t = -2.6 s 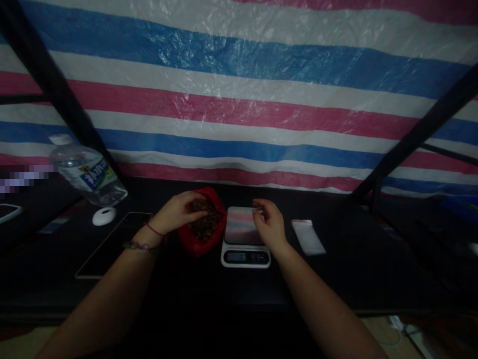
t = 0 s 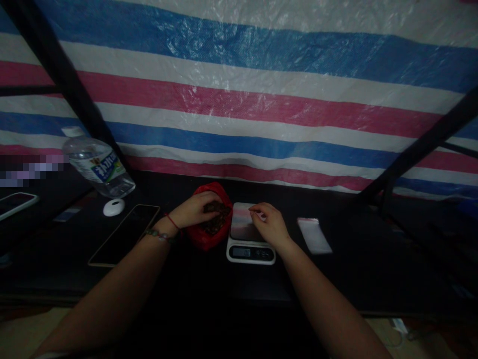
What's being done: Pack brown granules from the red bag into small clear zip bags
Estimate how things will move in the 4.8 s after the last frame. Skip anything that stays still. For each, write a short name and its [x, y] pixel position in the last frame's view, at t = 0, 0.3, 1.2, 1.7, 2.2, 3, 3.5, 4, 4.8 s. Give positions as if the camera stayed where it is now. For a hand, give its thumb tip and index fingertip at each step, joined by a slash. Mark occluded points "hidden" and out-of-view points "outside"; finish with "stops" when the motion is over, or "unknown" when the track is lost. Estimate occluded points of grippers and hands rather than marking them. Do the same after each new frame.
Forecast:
small clear plastic cup: [213, 208] [209, 201] [211, 200] [212, 199] [211, 200] [214, 202] [242, 206] [253, 211] [255, 215]
left hand: [219, 214]/[223, 205] [217, 206]/[216, 197] [218, 206]/[218, 187] [217, 204]/[219, 191] [215, 204]/[219, 186] [219, 206]/[222, 188] [244, 213]/[252, 198] [256, 218]/[267, 206] [221, 204]/[219, 205]
right hand: [253, 213]/[248, 212] [253, 213]/[249, 212] [253, 214]/[248, 213] [252, 215]/[248, 214] [252, 214]/[248, 213] [252, 215]/[247, 213] [269, 203]/[264, 202] [272, 201]/[265, 200] [283, 198]/[277, 194]

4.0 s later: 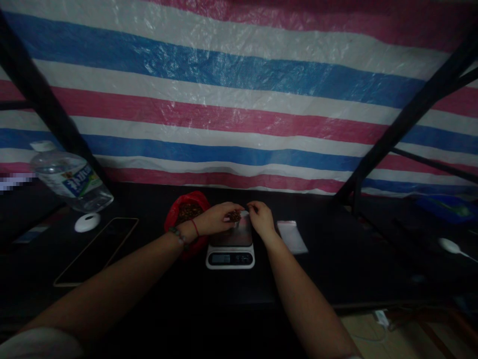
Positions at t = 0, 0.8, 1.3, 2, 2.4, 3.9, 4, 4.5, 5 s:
left hand: [234, 224]/[245, 212] [201, 212]/[200, 214] [199, 222]/[203, 209] [200, 216]/[201, 210] [200, 210]/[195, 213] [190, 219]/[195, 218] [190, 217]/[194, 218] [192, 220]/[200, 214] [193, 224]/[199, 220]
right hand: [251, 207]/[245, 206] [262, 203]/[257, 200] unknown

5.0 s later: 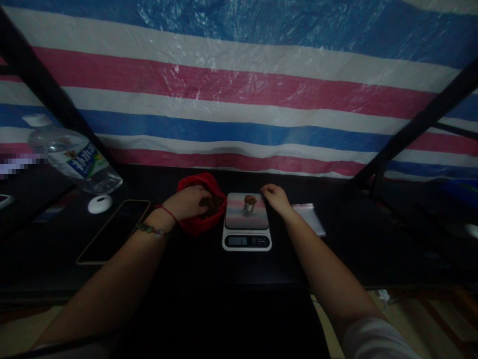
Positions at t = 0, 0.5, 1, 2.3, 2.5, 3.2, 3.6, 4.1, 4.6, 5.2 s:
left hand: [207, 206]/[212, 203] [205, 204]/[208, 204] [219, 199]/[221, 199] [214, 207]/[217, 201] [215, 208]/[218, 202] [213, 208]/[217, 205] [208, 199]/[213, 200] [227, 202]/[231, 202] [240, 207]/[238, 202] [236, 201]/[238, 202]

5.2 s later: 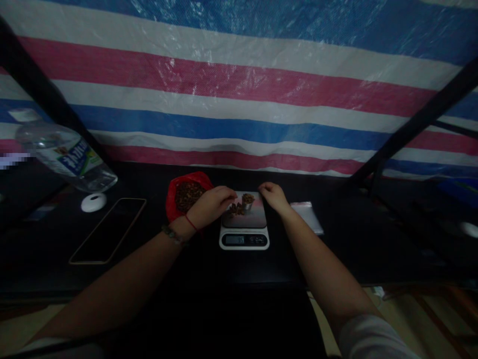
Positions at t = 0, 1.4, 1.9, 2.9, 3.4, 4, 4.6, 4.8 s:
small clear zip bag: [308, 217] [308, 217] [308, 217] [308, 217] [298, 218] [306, 209] [303, 220] [295, 198]
left hand: [233, 200]/[236, 200] [235, 208]/[237, 209] [231, 205]/[233, 207] [219, 199]/[222, 197] [213, 199]/[218, 194] [213, 194]/[217, 190] [214, 191]/[216, 189] [216, 190]/[220, 185]

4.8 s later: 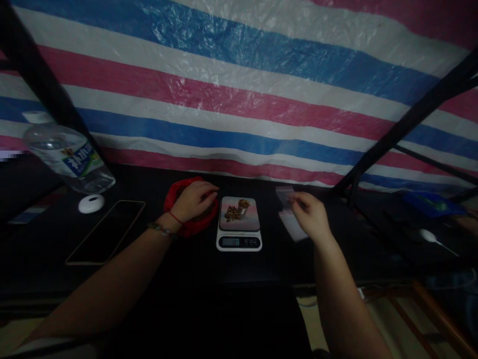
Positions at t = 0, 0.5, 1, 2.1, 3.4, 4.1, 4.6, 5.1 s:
small clear zip bag: [287, 199] [230, 192] [226, 184] [224, 199] [222, 205] [225, 203] stops
left hand: [216, 195]/[219, 191] [218, 196]/[218, 199] [222, 201]/[224, 202] [221, 210]/[217, 217] [224, 220]/[229, 196] [229, 216]/[227, 197] [232, 215]/[228, 197] [232, 212]/[227, 198]
right hand: [291, 201]/[285, 197] [239, 195]/[233, 187] [225, 208]/[220, 198] [234, 207]/[234, 213] [228, 210]/[227, 202] [240, 209]/[236, 196] [235, 209]/[235, 197] [236, 207]/[236, 189]

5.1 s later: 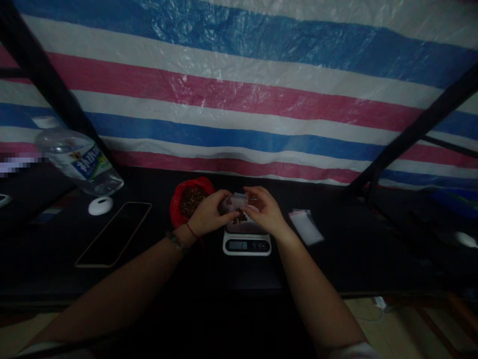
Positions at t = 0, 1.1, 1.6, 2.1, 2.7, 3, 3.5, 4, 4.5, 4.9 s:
small clear plastic cup: [246, 200] [255, 200] stops
small clear zip bag: [232, 204] [223, 202] [222, 202] [222, 206] [221, 208] [226, 211] [229, 212] [223, 205] stops
left hand: [238, 213]/[233, 198] [233, 207]/[229, 198] [232, 206]/[228, 198] [230, 213]/[229, 206] [228, 218]/[228, 206] [231, 220]/[231, 207] [235, 220]/[235, 208] [231, 212]/[230, 204] stops
right hand: [243, 209]/[242, 189] [254, 207]/[251, 191] [228, 226]/[227, 217] [236, 217]/[232, 216] [237, 212]/[232, 213] [235, 209]/[230, 208] [237, 209]/[233, 209] [251, 229]/[247, 229] [249, 221]/[242, 214] [251, 221]/[244, 222]

